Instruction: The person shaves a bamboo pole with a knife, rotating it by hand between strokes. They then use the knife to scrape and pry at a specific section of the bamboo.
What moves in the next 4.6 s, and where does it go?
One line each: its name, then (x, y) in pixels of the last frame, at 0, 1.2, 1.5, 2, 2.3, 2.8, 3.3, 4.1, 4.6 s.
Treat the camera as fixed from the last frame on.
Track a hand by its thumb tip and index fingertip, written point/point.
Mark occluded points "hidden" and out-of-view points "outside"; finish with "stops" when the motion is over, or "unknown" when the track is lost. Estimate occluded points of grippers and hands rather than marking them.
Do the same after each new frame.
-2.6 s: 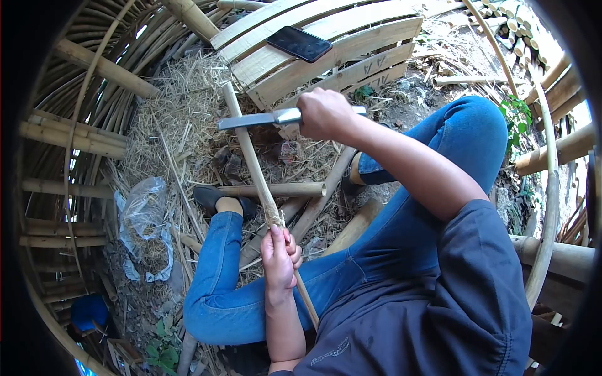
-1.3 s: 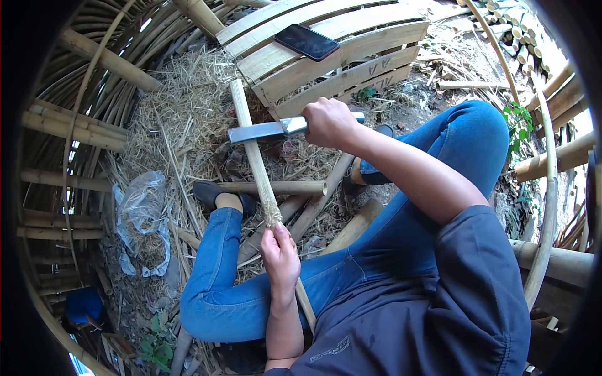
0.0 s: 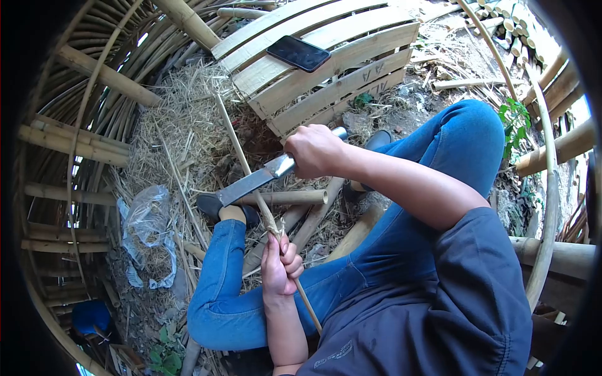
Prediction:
metal-handled knife: (280, 165) (285, 162) (288, 150) (294, 150) (292, 151) (287, 164) (284, 162) (284, 158) (284, 156)
long pale bamboo strip: (266, 212) (270, 215) (269, 214) (284, 215) (277, 213) (267, 213) (266, 214) (274, 216) (271, 214)
left hand: (266, 233)/(282, 249) (281, 231)/(287, 239) (278, 233)/(287, 236) (291, 232)/(299, 243) (285, 231)/(294, 238) (276, 229)/(284, 240) (281, 229)/(282, 238) (287, 232)/(287, 245) (279, 228)/(287, 243)
right hand: (301, 164)/(300, 159) (304, 160)/(306, 154) (306, 147)/(309, 142) (311, 157)/(318, 147) (308, 159)/(312, 148) (301, 173)/(307, 160) (301, 170)/(305, 159) (296, 163)/(303, 155) (296, 165)/(302, 155)

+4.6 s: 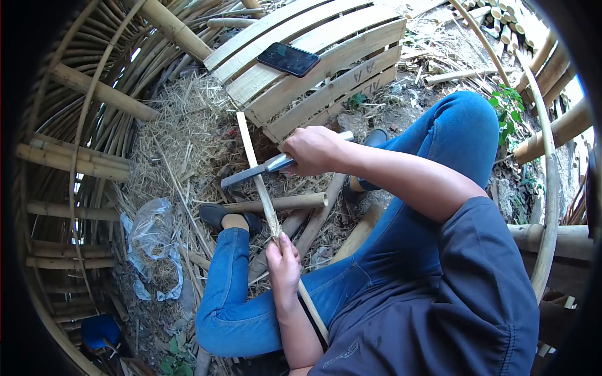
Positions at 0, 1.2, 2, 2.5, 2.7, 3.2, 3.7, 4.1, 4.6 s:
metal-handled knife: (280, 162) (286, 129) (282, 152) (286, 114) (289, 106) (291, 98) (285, 112) (293, 82) (280, 141)
long pale bamboo strip: (272, 219) (280, 219) (272, 218) (285, 219) (286, 218) (276, 220) (280, 218) (287, 217) (262, 222)
left hand: (280, 233)/(289, 247) (290, 237)/(295, 247) (280, 236)/(292, 248) (293, 238)/(303, 251) (297, 239)/(305, 253) (285, 237)/(295, 250) (284, 238)/(298, 259) (294, 241)/(303, 263) (265, 240)/(279, 255)
right hand: (293, 169)/(298, 159) (304, 126)/(304, 126) (301, 150)/(299, 145) (306, 115)/(306, 115) (309, 106)/(309, 107) (307, 105)/(310, 103) (305, 116)/(302, 113) (310, 89)/(312, 88) (301, 139)/(307, 131)

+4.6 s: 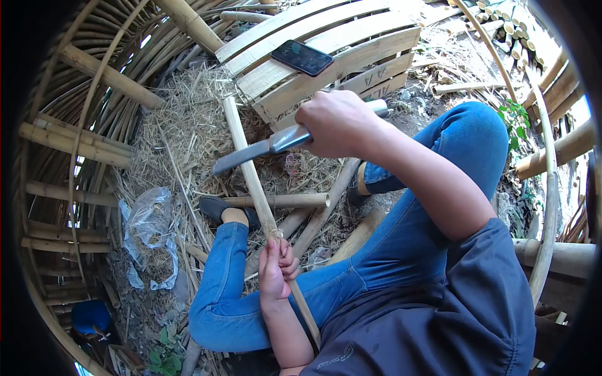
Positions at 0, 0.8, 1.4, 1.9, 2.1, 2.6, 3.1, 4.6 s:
metal-handled knife: (291, 138) (286, 174) (295, 140) (292, 201) (292, 198) (290, 195) (295, 162) (285, 205)
right hand: (312, 138)/(319, 131) (303, 170)/(304, 169) (299, 148)/(311, 143) (303, 206)/(306, 198) (305, 195)/(307, 191) (304, 185)/(307, 184) (309, 163)/(312, 157) (290, 212)/(301, 204)

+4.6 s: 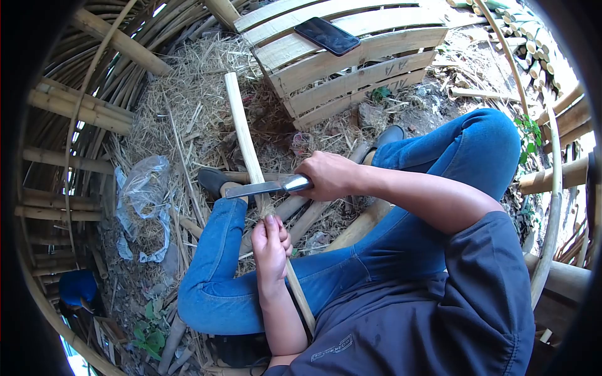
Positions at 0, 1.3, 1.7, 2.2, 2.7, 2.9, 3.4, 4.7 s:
metal-handled knife: (294, 183) (297, 182) (300, 180) (301, 177) (300, 138) (295, 161) (295, 171) (293, 168)
right hand: (299, 192)/(310, 184) (310, 185)/(311, 179) (316, 183)/(318, 176) (314, 176)/(313, 171) (309, 148)/(308, 145) (307, 165)/(306, 162) (314, 172)/(315, 167) (311, 168)/(313, 164)

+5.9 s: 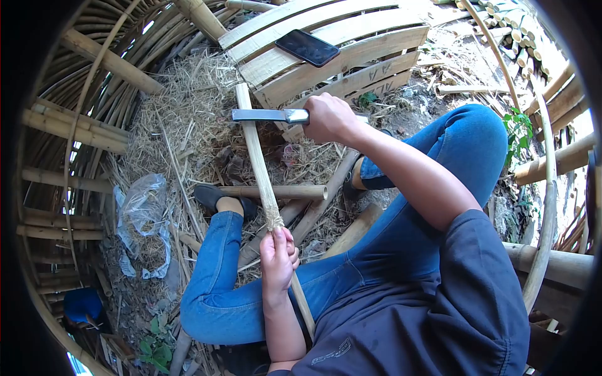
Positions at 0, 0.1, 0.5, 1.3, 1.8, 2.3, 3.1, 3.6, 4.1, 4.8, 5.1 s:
metal-handled knife: (296, 117) (296, 116) (295, 122) (310, 76) (295, 166) (294, 184) (303, 138) (312, 97) (302, 102) (294, 199) (295, 190)
long pale bamboo strip: (271, 208) (271, 208) (282, 210) (280, 206) (269, 213) (268, 217) (278, 214) (285, 213) (280, 212) (262, 212) (268, 212)
left hand: (275, 226)/(288, 239) (274, 225)/(288, 237) (285, 229)/(297, 242) (284, 227)/(295, 239) (282, 227)/(281, 233) (275, 228)/(277, 233) (284, 229)/(287, 237) (292, 233)/(294, 240) (286, 230)/(295, 238) (268, 226)/(279, 237) (269, 226)/(284, 237)
right hand: (312, 127)/(313, 120) (310, 128)/(310, 122) (312, 127)/(311, 123) (307, 90)/(320, 93) (310, 173)/(313, 161) (309, 184)/(315, 180) (318, 140)/(320, 138) (325, 107)/(326, 103) (302, 121)/(315, 121) (308, 203)/(312, 197) (307, 187)/(311, 183)

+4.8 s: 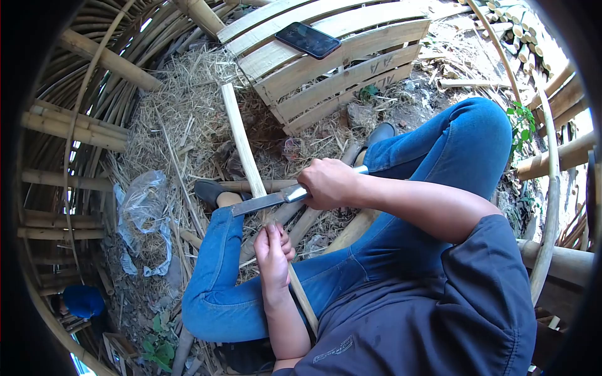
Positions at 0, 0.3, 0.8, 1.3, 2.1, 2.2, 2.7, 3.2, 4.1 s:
metal-handled knife: (295, 193) (297, 184) (298, 147) (297, 191) (298, 185) (297, 177) (292, 193) (294, 197) (293, 188)
right hand: (311, 197)/(315, 191) (309, 181)/(313, 177) (313, 153)/(313, 149) (312, 192)/(311, 185) (310, 180)/(312, 176) (312, 171)/(314, 168) (306, 194)/(306, 187) (309, 196)/(309, 191) (307, 190)/(307, 184)

